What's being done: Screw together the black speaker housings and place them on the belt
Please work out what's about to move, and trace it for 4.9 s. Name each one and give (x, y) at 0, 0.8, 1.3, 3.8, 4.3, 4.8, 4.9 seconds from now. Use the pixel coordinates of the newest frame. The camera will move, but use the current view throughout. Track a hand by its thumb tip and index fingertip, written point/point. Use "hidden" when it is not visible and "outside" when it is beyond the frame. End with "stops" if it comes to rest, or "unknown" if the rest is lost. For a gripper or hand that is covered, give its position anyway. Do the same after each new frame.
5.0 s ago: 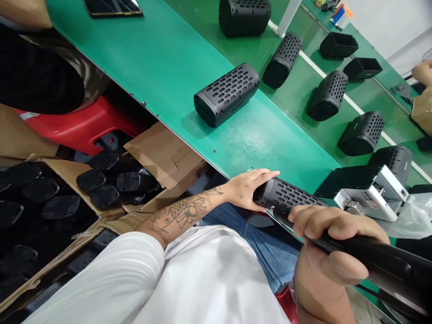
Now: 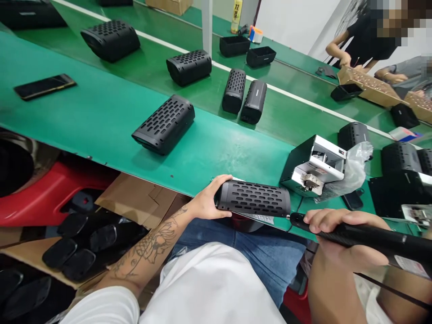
black electric screwdriver: hidden (326, 233) (397, 211) (375, 186) (377, 186) (295, 219) (262, 232)
black speaker housing: (253, 198) (255, 201) (254, 200) (251, 198) (251, 199) (248, 201) (244, 202)

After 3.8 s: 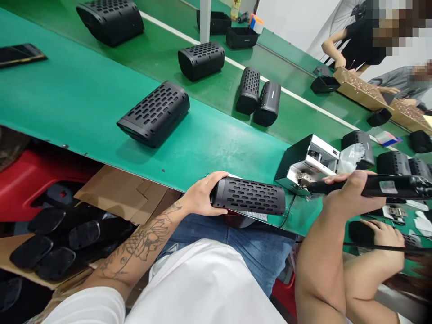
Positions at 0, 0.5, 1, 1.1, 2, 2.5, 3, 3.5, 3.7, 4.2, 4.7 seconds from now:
black electric screwdriver: (368, 186) (370, 186) (301, 218) (270, 233) (257, 223) (380, 180) (393, 201) (356, 225) (352, 226) (342, 228) (358, 227)
black speaker housing: (248, 195) (249, 196) (249, 197) (246, 198) (244, 197) (246, 205) (249, 190) stops
left hand: (226, 210)/(228, 174) (226, 210)/(228, 175) (228, 213)/(229, 174) (229, 214)/(230, 174) (230, 217)/(227, 175) (226, 251)/(240, 247) (246, 205)/(253, 175) (246, 206)/(253, 176) (247, 205)/(253, 176) stops

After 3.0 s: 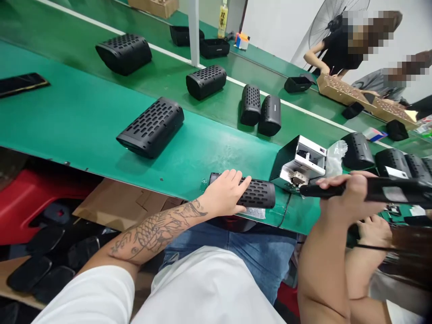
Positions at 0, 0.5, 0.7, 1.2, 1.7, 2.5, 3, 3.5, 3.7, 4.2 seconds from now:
black electric screwdriver: (368, 189) (334, 212) (331, 214) (323, 216) (338, 214) (357, 180) (350, 179) (316, 227) (300, 221) (290, 215)
left hand: (243, 207)/(248, 178) (243, 208)/(247, 178) (244, 207)/(248, 178) (246, 206)/(248, 178) (247, 208)/(249, 178) (240, 190)/(242, 177) (237, 188)/(239, 179) (234, 189)/(237, 182) stops
right hand: (356, 179)/(353, 178) (313, 206)/(310, 201) (307, 207)/(305, 206) (302, 216)/(300, 211) (325, 208)/(323, 204) (347, 170)/(351, 170) (338, 168)/(342, 170) (333, 230)/(320, 214) (288, 218)/(283, 209) (264, 213)/(268, 212)

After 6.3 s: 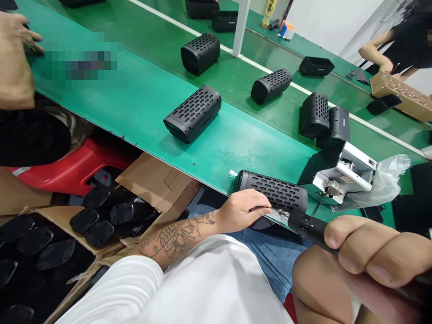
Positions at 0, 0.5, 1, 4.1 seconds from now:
black electric screwdriver: hidden hidden (312, 226) (366, 207)
black speaker housing: (272, 193) (272, 193) (267, 192) (268, 79)
black speaker housing: (271, 86) (271, 86) (271, 86) (294, 84)
left hand: (275, 214)/(271, 211) (270, 212)/(267, 210) (244, 205)/(250, 172) (288, 100)/(273, 86)

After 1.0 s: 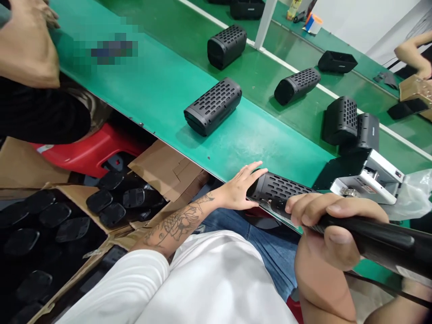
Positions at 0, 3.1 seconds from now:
black electric screwdriver: (358, 236) (395, 220)
black speaker housing: (283, 193) (294, 75)
black speaker housing: (297, 86) (332, 75)
left hand: (257, 203)/(266, 171) (311, 99)/(296, 83)
right hand: (330, 230)/(330, 217) (391, 218)/(382, 208)

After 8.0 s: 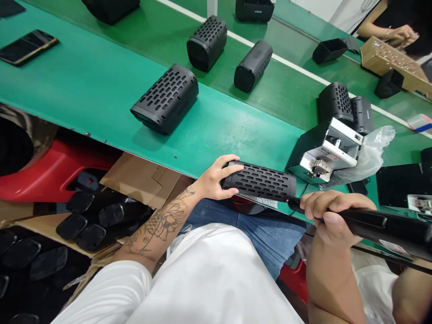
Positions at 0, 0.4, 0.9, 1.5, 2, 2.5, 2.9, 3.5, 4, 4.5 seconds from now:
black electric screwdriver: (365, 224) (400, 209) (395, 171) (351, 211) (329, 212) (409, 178) (396, 172) (305, 202) (281, 200) (397, 204)
black speaker housing: (259, 181) (259, 180) (259, 181) (260, 182) (259, 183) (259, 180) (260, 180) (256, 181) (255, 184) (248, 180)
left hand: (237, 192)/(242, 168) (237, 193)/(241, 168) (238, 194)/(240, 165) (239, 195)/(241, 165) (240, 195)/(241, 166) (240, 195)/(240, 166) (240, 197)/(241, 165) (241, 196)/(242, 165) (243, 197)/(243, 166) (242, 206)/(227, 181)
right hand: (324, 214)/(332, 214) (374, 195)/(380, 194) (372, 157)/(377, 161) (307, 202)/(310, 200) (281, 205)/(292, 204) (398, 161)/(409, 165) (373, 155)/(380, 160) (257, 199)/(264, 192) (234, 200)/(248, 198) (371, 179)/(365, 180)

